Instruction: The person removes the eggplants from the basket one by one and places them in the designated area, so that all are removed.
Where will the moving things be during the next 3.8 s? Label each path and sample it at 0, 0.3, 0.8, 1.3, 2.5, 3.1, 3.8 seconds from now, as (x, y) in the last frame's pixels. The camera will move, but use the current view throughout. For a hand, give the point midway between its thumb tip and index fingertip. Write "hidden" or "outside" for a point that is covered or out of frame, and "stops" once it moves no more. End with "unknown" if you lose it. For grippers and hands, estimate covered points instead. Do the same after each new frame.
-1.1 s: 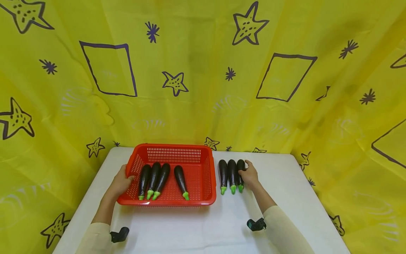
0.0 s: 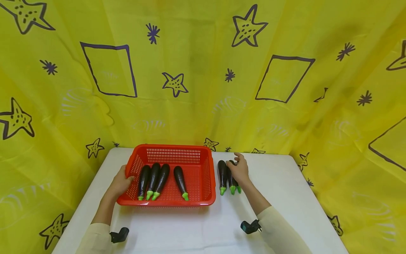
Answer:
right hand: (234, 158) (224, 156) (209, 157) (196, 160) (182, 166) (181, 174) (181, 174)

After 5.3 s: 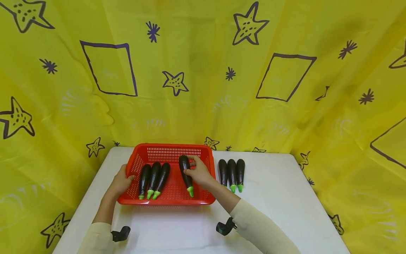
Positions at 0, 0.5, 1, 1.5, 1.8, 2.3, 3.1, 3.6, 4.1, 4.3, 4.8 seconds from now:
dark purple eggplant with green stem: (186, 174) (193, 171) (204, 168) (217, 165) (224, 165) (233, 169) (244, 171) (249, 173) stops
right hand: (188, 164) (196, 160) (207, 157) (221, 155) (228, 155) (237, 158) (250, 162) (254, 164) stops

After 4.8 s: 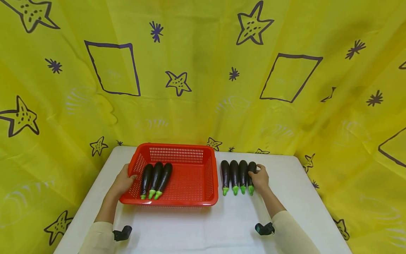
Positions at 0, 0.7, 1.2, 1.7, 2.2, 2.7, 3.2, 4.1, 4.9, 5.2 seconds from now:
right hand: (258, 169) (253, 162) (236, 160) (219, 160) (205, 161) (193, 163) (183, 166) (173, 166) (169, 168) (168, 169)

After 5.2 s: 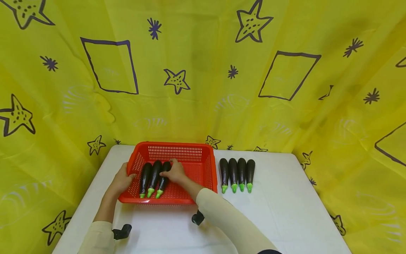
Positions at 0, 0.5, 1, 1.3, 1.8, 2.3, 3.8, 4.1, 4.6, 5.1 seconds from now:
dark purple eggplant with green stem: (164, 178) (168, 177) (171, 177) (174, 177) (182, 175) (186, 174) (212, 171) (219, 170) (229, 172) (241, 174)
right hand: (167, 168) (169, 167) (172, 168) (175, 167) (183, 164) (187, 161) (215, 158) (224, 159) (234, 162) (247, 163)

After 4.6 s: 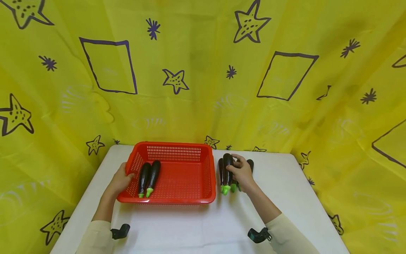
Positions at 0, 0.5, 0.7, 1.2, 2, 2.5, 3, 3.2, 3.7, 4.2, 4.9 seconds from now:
dark purple eggplant with green stem: (228, 172) (239, 174) (243, 175) (253, 176) (257, 176) stops
right hand: (233, 161) (245, 163) (250, 165) (260, 168) (265, 168) (264, 168) (266, 166) (264, 164) (251, 162) (239, 162) (222, 162)

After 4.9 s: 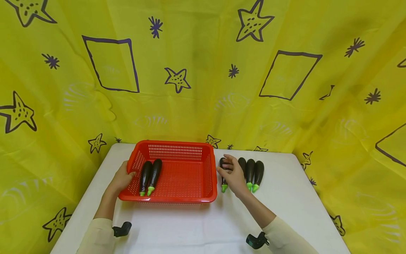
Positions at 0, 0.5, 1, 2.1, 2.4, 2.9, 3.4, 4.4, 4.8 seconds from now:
right hand: (223, 162) (210, 163) (197, 162) (177, 163) (174, 165) (168, 164) (164, 163) (162, 166) (160, 168)

